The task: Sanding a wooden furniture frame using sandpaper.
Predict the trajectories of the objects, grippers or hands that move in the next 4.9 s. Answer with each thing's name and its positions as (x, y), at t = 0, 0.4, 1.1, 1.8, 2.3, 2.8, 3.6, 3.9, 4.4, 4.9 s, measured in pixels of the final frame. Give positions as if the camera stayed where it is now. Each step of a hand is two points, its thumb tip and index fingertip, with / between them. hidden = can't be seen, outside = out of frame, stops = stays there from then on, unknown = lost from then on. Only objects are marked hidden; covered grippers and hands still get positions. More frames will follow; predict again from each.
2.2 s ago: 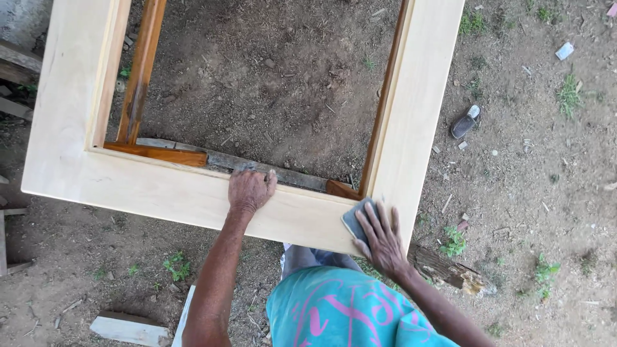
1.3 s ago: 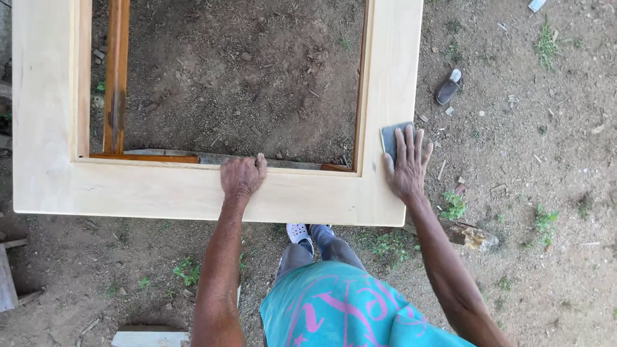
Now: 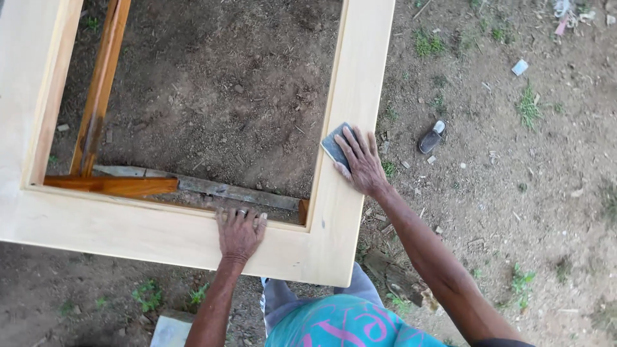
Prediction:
gray sanding pad: (341, 147) (314, 217) (341, 127) (328, 212) (357, 72) (374, 11) (341, 170) (347, 84) outside (348, 67)
left hand: (263, 215)/(251, 214) (258, 213)/(250, 212) (257, 214)/(250, 214) (255, 219)/(245, 209) (246, 223)/(214, 215) (246, 234)/(210, 234) (248, 239)/(215, 238) (300, 200)/(271, 200) (316, 178)/(313, 188) (314, 185)/(313, 194)
right hand: (334, 163)/(338, 135) (319, 238)/(306, 212) (344, 144)/(333, 119) (342, 231)/(319, 222) (361, 93)/(344, 75) (372, 31)/(362, 10) (354, 184)/(329, 174) (352, 98)/(333, 88) outside (354, 81)/(337, 64)

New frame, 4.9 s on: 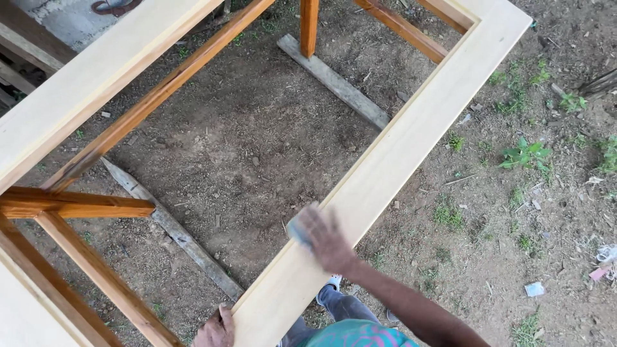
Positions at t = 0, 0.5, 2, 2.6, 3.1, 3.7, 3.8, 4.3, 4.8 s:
gray sanding pad: (308, 229) (386, 153) (422, 144) (354, 216) (357, 208) (246, 327) (252, 327) (369, 217) (380, 192)
left hand: (224, 306)/(222, 311) (222, 307)/(220, 308) (218, 310)/(220, 309) (290, 266)/(258, 248) (375, 205)/(363, 174) (263, 333)/(251, 299) (272, 329)/(260, 295) (382, 222)/(382, 192) (390, 196)/(397, 168)
right hand: (306, 245)/(295, 222) (375, 160)/(378, 132) (401, 143)/(424, 122) (375, 210)/(390, 184) (422, 321)/(418, 305) (398, 198)/(393, 191) (397, 198)/(393, 190) (399, 332)/(398, 327) unknown

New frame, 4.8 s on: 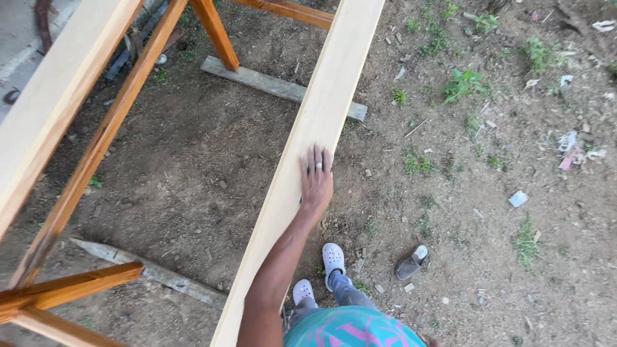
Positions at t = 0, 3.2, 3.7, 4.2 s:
gray sanding pad: (318, 175) (327, 121) (269, 265) (268, 253)
left hand: (330, 176)/(324, 148) (345, 114)/(330, 89) (287, 263)/(266, 239) (287, 249)/(264, 230)

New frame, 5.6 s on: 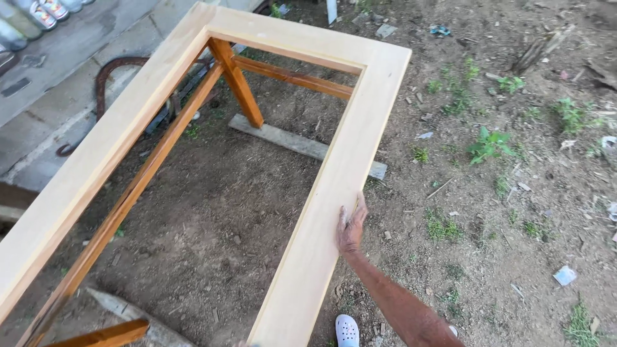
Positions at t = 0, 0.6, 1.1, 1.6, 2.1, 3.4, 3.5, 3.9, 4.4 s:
gray sanding pad: hidden (317, 206) (312, 293) (310, 314) (326, 197) outside outside (290, 288) (335, 174)
left hand: (280, 326)/(256, 306) (329, 195)/(315, 174) (327, 279)/(312, 250) (327, 302)/(316, 273) (342, 199)/(334, 173) outside outside/(252, 346) (310, 286)/(291, 261) (351, 177)/(342, 152)
right hand: (344, 207)/(362, 192) (350, 201)/(364, 186) (355, 199)/(366, 184) (356, 199)/(367, 185) (359, 196)/(368, 182) (353, 198)/(364, 185) stops

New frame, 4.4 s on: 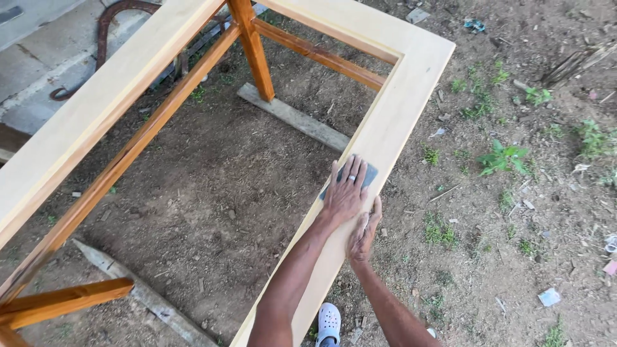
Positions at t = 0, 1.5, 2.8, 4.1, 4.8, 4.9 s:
gray sanding pad: (349, 182) (300, 298) (303, 282) (311, 287) (367, 167) (339, 200)
left hand: (366, 189)/(362, 161) (322, 308)/(315, 275) outside (217, 341)/(214, 338) stops
right hand: (365, 213)/(379, 199) (365, 220)/(379, 205) (279, 294)/(289, 255) (287, 304)/(292, 264) (340, 168)/(363, 144) (314, 201)/(335, 173)

